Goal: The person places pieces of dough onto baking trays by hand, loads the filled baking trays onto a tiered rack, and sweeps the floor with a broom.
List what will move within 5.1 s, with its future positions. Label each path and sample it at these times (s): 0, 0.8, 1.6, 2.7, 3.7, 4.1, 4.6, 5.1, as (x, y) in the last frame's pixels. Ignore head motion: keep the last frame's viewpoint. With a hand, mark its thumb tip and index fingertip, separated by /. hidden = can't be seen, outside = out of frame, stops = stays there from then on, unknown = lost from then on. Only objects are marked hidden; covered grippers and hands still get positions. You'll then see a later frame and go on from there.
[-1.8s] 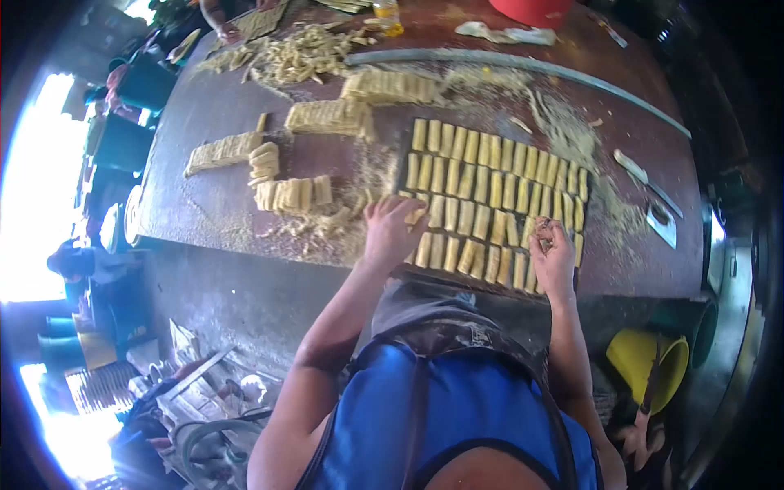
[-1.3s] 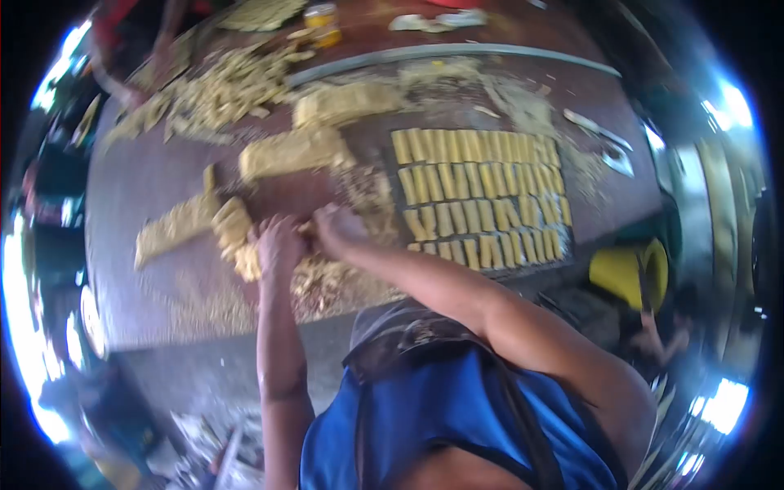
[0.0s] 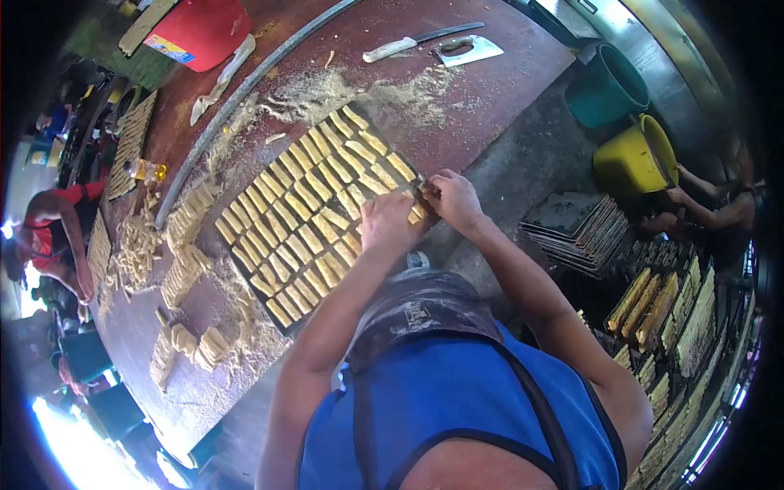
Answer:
dark baking tray filled with dough strips: (321, 214) (324, 220) (277, 285) hidden hidden hidden hidden hidden
left hand: (422, 223)/(410, 200) (238, 278)/(245, 284) (151, 247)/(182, 233) unknown
right hand: (427, 193)/(429, 186) (437, 185)/(450, 192) outside unknown

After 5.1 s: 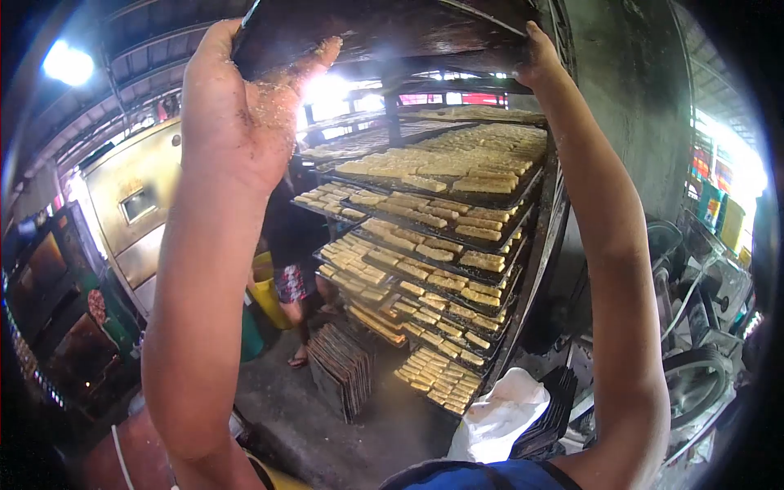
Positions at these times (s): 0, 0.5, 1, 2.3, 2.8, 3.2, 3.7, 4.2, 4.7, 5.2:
dark baking tray filled with dough strips: (392, 31) (448, 32) (492, 46) (486, 39) (486, 60) hidden hidden hidden hidden hidden
left hand: (248, 27)/(285, 21) outside outside/(431, 8) outside/(410, 7) (428, 7)/(435, 30) (318, 399)/(311, 376) outside outside unknown
right hand: (532, 25)/(499, 20) (535, 15)/(509, 16) (675, 94)/(649, 83) (639, 86)/(618, 69) (625, 126)/(606, 109) (505, 381)/(491, 367) (289, 483)/(290, 481) outside outside unknown

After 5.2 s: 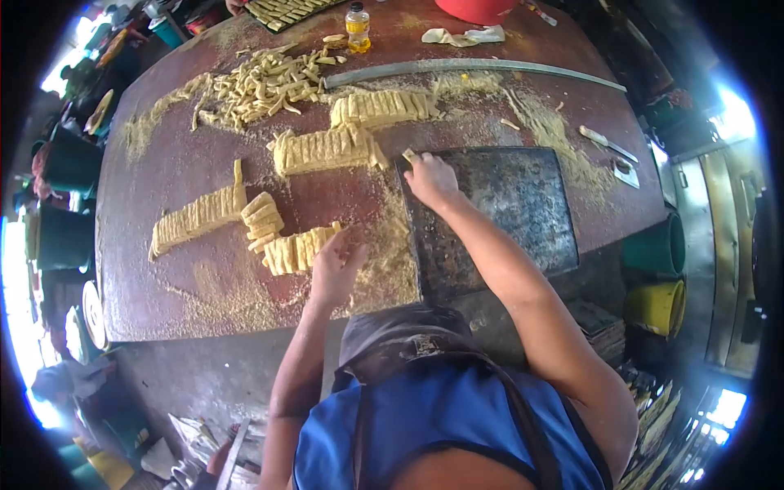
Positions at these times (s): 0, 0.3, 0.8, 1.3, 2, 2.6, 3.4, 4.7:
bunch of dough strips: (326, 240) (326, 240) (323, 245) (347, 243) (428, 165) (441, 167) (437, 167) (443, 165)
left hand: (362, 248)/(355, 227) (313, 271)/(304, 257) (305, 276)/(296, 229) (331, 281)/(307, 229) (411, 191)/(406, 172) (437, 188)/(433, 166) (440, 163)/(427, 145) (415, 180)/(398, 158)
right hand: (410, 167)/(417, 164) (407, 174)/(417, 169) (322, 233)/(335, 232) (342, 238)/(350, 230) (427, 164)/(437, 159) (452, 159)/(457, 154) (462, 157)/(467, 156) (477, 162)/(477, 163)

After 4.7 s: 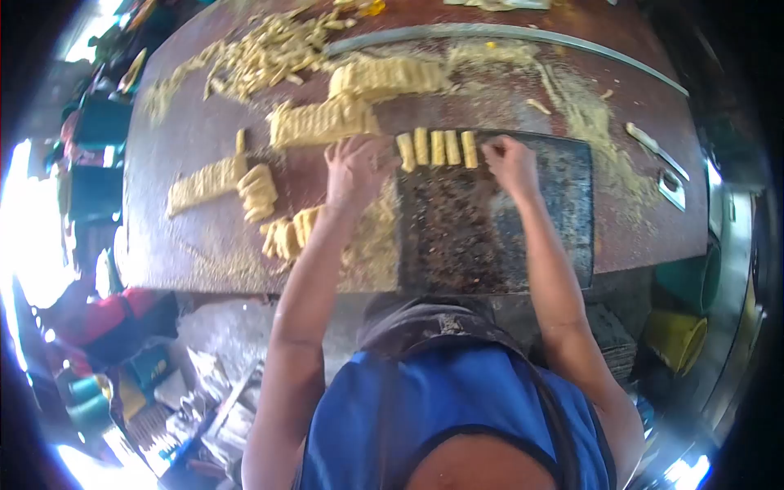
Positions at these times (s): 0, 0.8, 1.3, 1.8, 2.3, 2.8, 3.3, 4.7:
pair of dough strips: (314, 223) (312, 218) (476, 148) (501, 148) (495, 149) stops
bunch of dough strips: hidden hidden hidden (324, 222) (324, 222) (324, 222) (328, 208) (536, 145)
left hand: (400, 166)/(383, 140) (327, 242)/(303, 206) (361, 215)/(335, 187) (497, 174)/(491, 147) (489, 169)/(488, 143) (316, 254)/(299, 208) (332, 233)/(307, 200) (531, 173)/(532, 149)
right hand: (484, 148)/(486, 149) (319, 217)/(328, 210) (468, 152)/(473, 145) (498, 147)/(506, 141) (500, 146)/(504, 140) (358, 222)/(364, 200) (320, 213)/(331, 196) (544, 144)/(551, 139)

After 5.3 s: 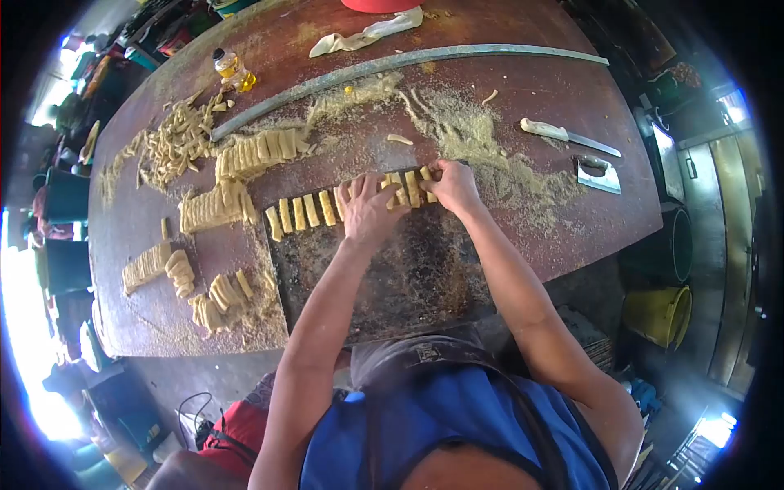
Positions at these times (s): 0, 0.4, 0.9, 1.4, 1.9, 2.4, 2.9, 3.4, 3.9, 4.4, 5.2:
worn dark metal baking tray: (380, 260) (380, 260) (380, 260) (380, 260) (380, 258) (425, 227) (470, 202) (455, 208) stops
single dough strip: (273, 223) (273, 223) (273, 223) (273, 223) (276, 225) (323, 200) (379, 189) (353, 191) (343, 193) stops
bunch of dough strips: (306, 212) (306, 212) (306, 212) (306, 212) (314, 211) (363, 181) (418, 169) (394, 171) (379, 175) stops
pair of dough strips: (342, 202) (342, 202) (342, 202) (349, 201) (356, 201) (404, 169) (460, 156) (434, 155) (420, 161) stops
bunch of dough strips: (410, 187) (408, 189) (398, 190) (398, 190) (409, 189) (449, 155) (493, 143) (465, 143) stops
single dough strip: (244, 284) (244, 284) (244, 284) (305, 221) (448, 180) (489, 148) (521, 139) (495, 138) (504, 137) stops
left hand: (406, 211)/(396, 187) (398, 209)/(390, 184) (226, 311)/(208, 278) (254, 291)/(228, 266) (281, 299)/(276, 298) (332, 277)/(324, 275) (427, 278)/(400, 283) (393, 269)/(370, 269) (429, 260)/(398, 285) (426, 266)/(389, 286) (419, 267)/(396, 289)
right hand: (424, 184)/(430, 172) (429, 172)/(432, 170) (240, 282)/(255, 276) (299, 225)/(305, 216) (445, 174)/(450, 175) (524, 172)/(520, 166) (562, 175)/(557, 169) (554, 194)/(552, 191) (556, 189)/(551, 179) (553, 192)/(550, 183) (549, 194)/(547, 185)

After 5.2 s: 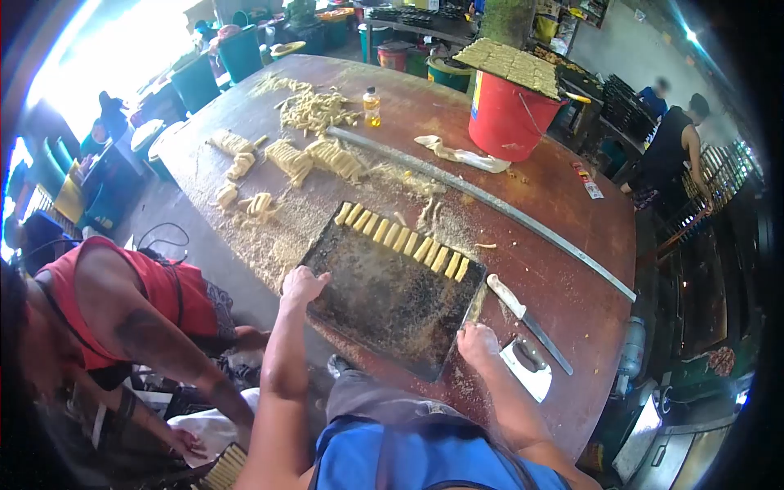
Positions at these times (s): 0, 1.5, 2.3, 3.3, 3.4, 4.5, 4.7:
worn dark metal baking tray: (392, 289) (382, 286) (384, 288) (387, 288) (388, 288) (340, 274) (337, 272)
single dough strip: (343, 214) (343, 214) (343, 214) (343, 214) (343, 214) (306, 201) (303, 200)
bunch of dough strips: (368, 223) (368, 223) (368, 223) (368, 223) (368, 223) (327, 210) (323, 209)
pair of dough strips: (397, 238) (397, 238) (397, 238) (397, 238) (397, 238) (359, 227) (357, 227)
bunch of dough strips: (432, 255) (432, 255) (432, 255) (432, 255) (432, 255) (391, 244) (386, 243)
single dough strip: (462, 269) (462, 269) (462, 269) (462, 269) (462, 269) (413, 258) (411, 258)
left hand: (329, 278)/(308, 280) (329, 281)/(311, 282) (330, 281)/(312, 282) (333, 283)/(315, 287) (333, 283)/(315, 287) (270, 251)/(264, 248) (258, 243)/(257, 240)
right hand: (459, 332)/(467, 330) (460, 328)/(470, 324) (457, 330)/(468, 328) (458, 331)/(467, 327) (458, 331)/(467, 328) (413, 318)/(418, 316) (408, 294)/(418, 290)

